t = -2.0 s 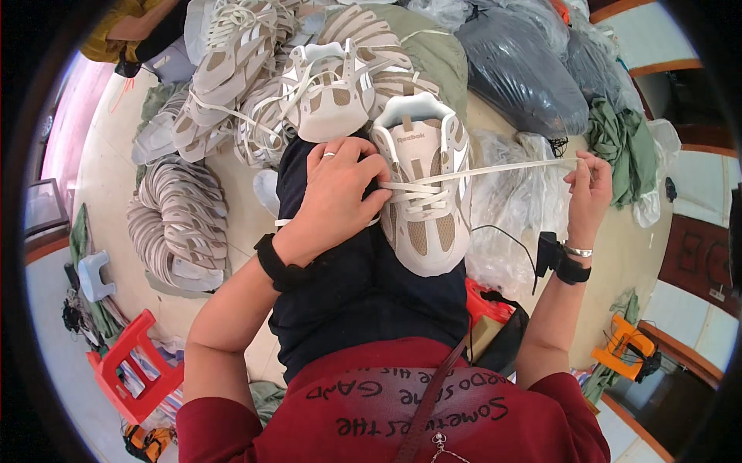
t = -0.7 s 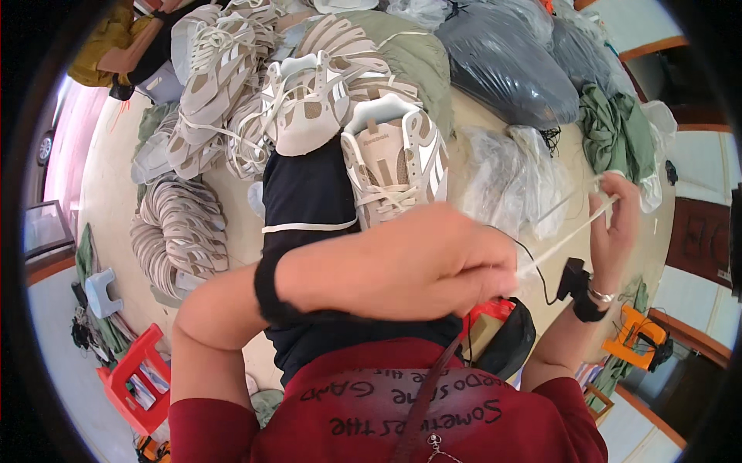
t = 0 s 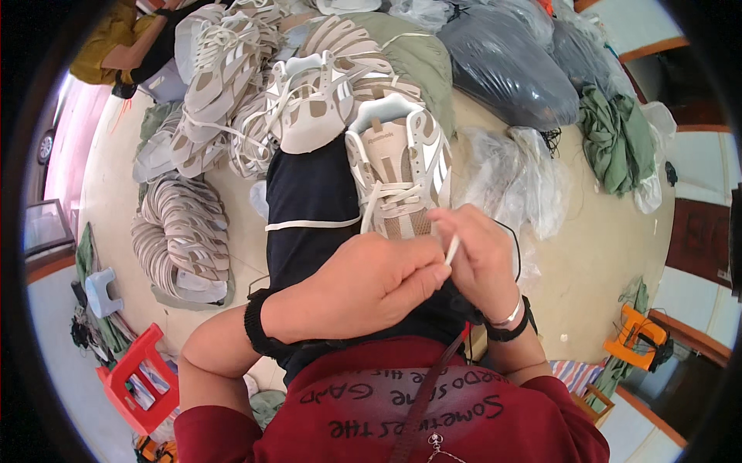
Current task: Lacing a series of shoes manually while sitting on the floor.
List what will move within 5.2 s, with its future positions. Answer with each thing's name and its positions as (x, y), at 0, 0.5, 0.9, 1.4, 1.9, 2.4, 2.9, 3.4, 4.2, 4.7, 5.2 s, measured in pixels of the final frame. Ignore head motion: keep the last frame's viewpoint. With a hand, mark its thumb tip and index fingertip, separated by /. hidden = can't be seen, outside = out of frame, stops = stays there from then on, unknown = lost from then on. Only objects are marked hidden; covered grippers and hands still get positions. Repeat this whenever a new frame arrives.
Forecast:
beige and white sneaker upper: (399, 176) (399, 176) (399, 176) (399, 176) (411, 186) (411, 193) (414, 195) (400, 186) stops
cream flat shoelace: (451, 250) (433, 301) (451, 236) (468, 231) (457, 190) (454, 192) (453, 198) (443, 203) (458, 209) (460, 212) (468, 228)
left hand: (439, 272)/(430, 276) (351, 364)/(349, 359) (395, 234)/(394, 225) (418, 225)/(416, 220) (400, 175)/(401, 165) (412, 178)/(416, 163) (413, 173)/(411, 171) (341, 125)/(337, 121) (377, 150)/(374, 145) (375, 153)/(373, 149) (389, 158)/(386, 157)
right hand: (442, 243)/(436, 212) (542, 164)/(531, 160) (476, 180)/(465, 160) (432, 216)/(431, 210) (433, 169)/(439, 170) (430, 175)/(432, 175) (434, 176)/(433, 178) (437, 168)/(432, 170) (433, 181)/(437, 184) stops

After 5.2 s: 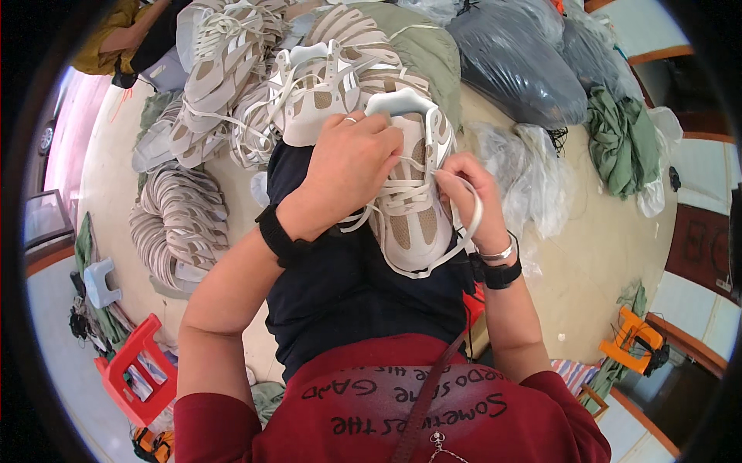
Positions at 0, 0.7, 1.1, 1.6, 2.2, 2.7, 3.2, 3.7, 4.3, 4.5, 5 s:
cream flat shoelace: (473, 227) (476, 241) (471, 224) (472, 212) (464, 194) (364, 149) (333, 170) (326, 153) (350, 156) (383, 203) (322, 210)
left hand: (394, 153)/(391, 152) (394, 149)/(396, 146) (403, 156)/(411, 150) (416, 163)/(415, 151) (416, 163)/(416, 155) (198, 142)/(193, 141) (115, 230)/(113, 234) (96, 182)/(93, 183) (375, 204)/(368, 191) (368, 218)/(361, 206) (240, 236)/(242, 237)
right hand: (441, 179)/(445, 182) (450, 175)/(449, 182) (443, 174)/(445, 180) (445, 162)/(446, 168) (432, 161)/(435, 167) (471, 144)/(449, 156) (440, 151)/(436, 159) (424, 161)/(431, 156) (436, 156)/(437, 155) (435, 158)/(436, 155) (401, 214)/(386, 193)

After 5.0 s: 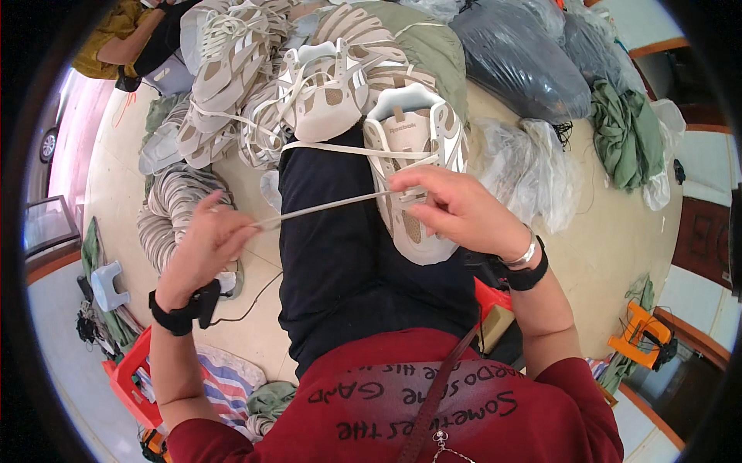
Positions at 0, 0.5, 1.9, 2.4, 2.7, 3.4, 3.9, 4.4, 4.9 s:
cream flat shoelace: (336, 205) (324, 256) (350, 264) (390, 192) (391, 215) (398, 212) (398, 212) (389, 215) (384, 217)
left hand: (253, 233)/(255, 234) (174, 245)/(175, 239) (353, 193)/(363, 192) (374, 196)/(370, 193) (377, 191)/(373, 188) (383, 193)/(378, 190) (386, 194)/(379, 187) (385, 190)/(391, 162) (385, 191)/(388, 169)
right hand: (415, 208)/(400, 187) (414, 272)/(398, 250) (426, 202)/(418, 184) (422, 195)/(422, 186) (420, 205)/(423, 199) unknown

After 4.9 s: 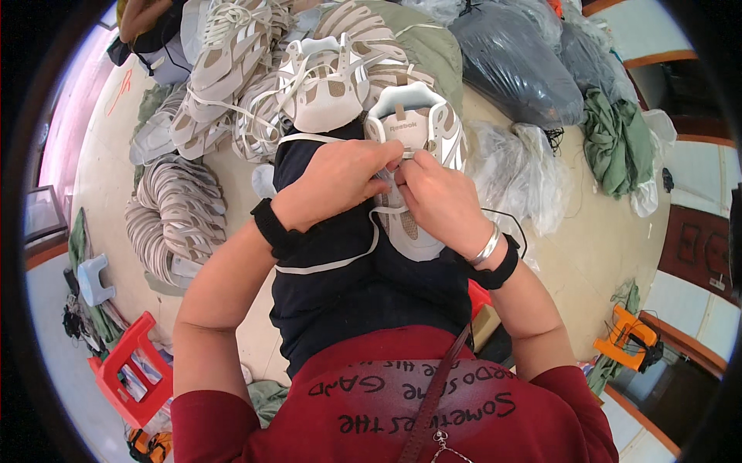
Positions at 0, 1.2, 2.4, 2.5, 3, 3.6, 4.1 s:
cream flat shoelace: (383, 212) (422, 180) (442, 178) (439, 178) (417, 179) (427, 175) (459, 168)
left hand: (385, 186)/(389, 163) (390, 193)/(387, 171) (356, 196)/(354, 195) (360, 203)/(358, 200) (347, 195)/(345, 198) (351, 211)/(349, 208) (377, 194)/(370, 182)
right hand: (411, 184)/(408, 177) (468, 183)/(470, 175) (596, 177)/(599, 166) (527, 177)/(529, 159) (465, 176)/(470, 169) (509, 154)/(508, 156) (571, 151)/(570, 152)

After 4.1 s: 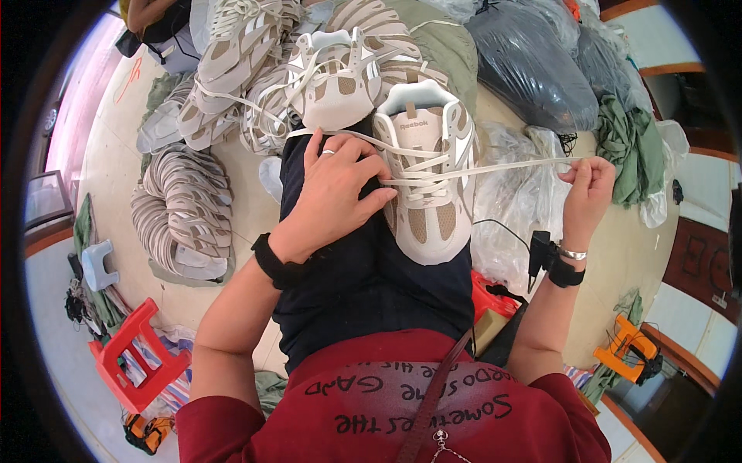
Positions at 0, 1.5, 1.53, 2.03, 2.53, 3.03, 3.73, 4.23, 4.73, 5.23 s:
cream flat shoelace: (470, 172) (420, 153) (418, 153) (483, 206) (537, 205) (493, 246) (421, 206) (437, 238) (445, 226) (445, 172)
left hand: (384, 194)/(378, 182) (471, 203)/(457, 211) (467, 203)/(452, 213) (441, 235)/(441, 230) (427, 256)/(442, 236) (446, 259)/(457, 250) (392, 221)/(394, 222) (444, 250)/(432, 242) (435, 234)/(436, 225) (433, 180)/(432, 166)
right hand: (584, 161)/(583, 162) (515, 211)/(532, 160) (492, 219)/(504, 166) (507, 178)/(503, 159) (561, 181)/(556, 169) (521, 246)/(511, 220) (542, 198)/(543, 172) (455, 240)/(456, 231) (454, 234)/(455, 231) (467, 173)/(471, 172)

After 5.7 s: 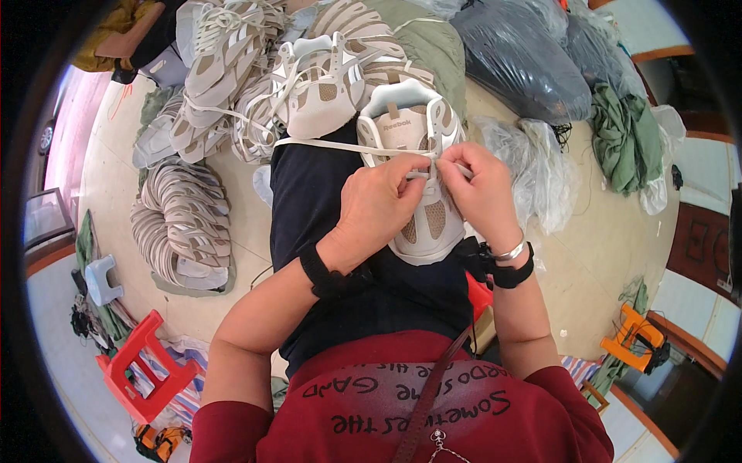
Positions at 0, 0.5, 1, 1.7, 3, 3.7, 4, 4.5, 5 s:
beige and white sneaker upper: (417, 174) (422, 173) (420, 172) (423, 174) (408, 175) (408, 175) (408, 175) (411, 173) (401, 177)
cream flat shoelace: (427, 171) (424, 152) (424, 150) (425, 149) (326, 164) (343, 166) (344, 167) (346, 173) (338, 181)
left hand: (421, 182)/(423, 165) (419, 174)/(421, 157) (422, 165)/(420, 157) (425, 163)/(424, 155) (167, 209)/(168, 208) (173, 207)/(173, 207) (162, 206)/(160, 205) (136, 240)/(135, 241) (145, 250)/(145, 252)
right hand: (448, 163)/(453, 161) (443, 161)/(444, 161) (441, 159)/(443, 163) (444, 155)/(443, 158) (488, 222)/(481, 197) (431, 177)/(435, 170) (512, 149)/(507, 130) (439, 173)/(439, 158) (436, 192)/(431, 190)

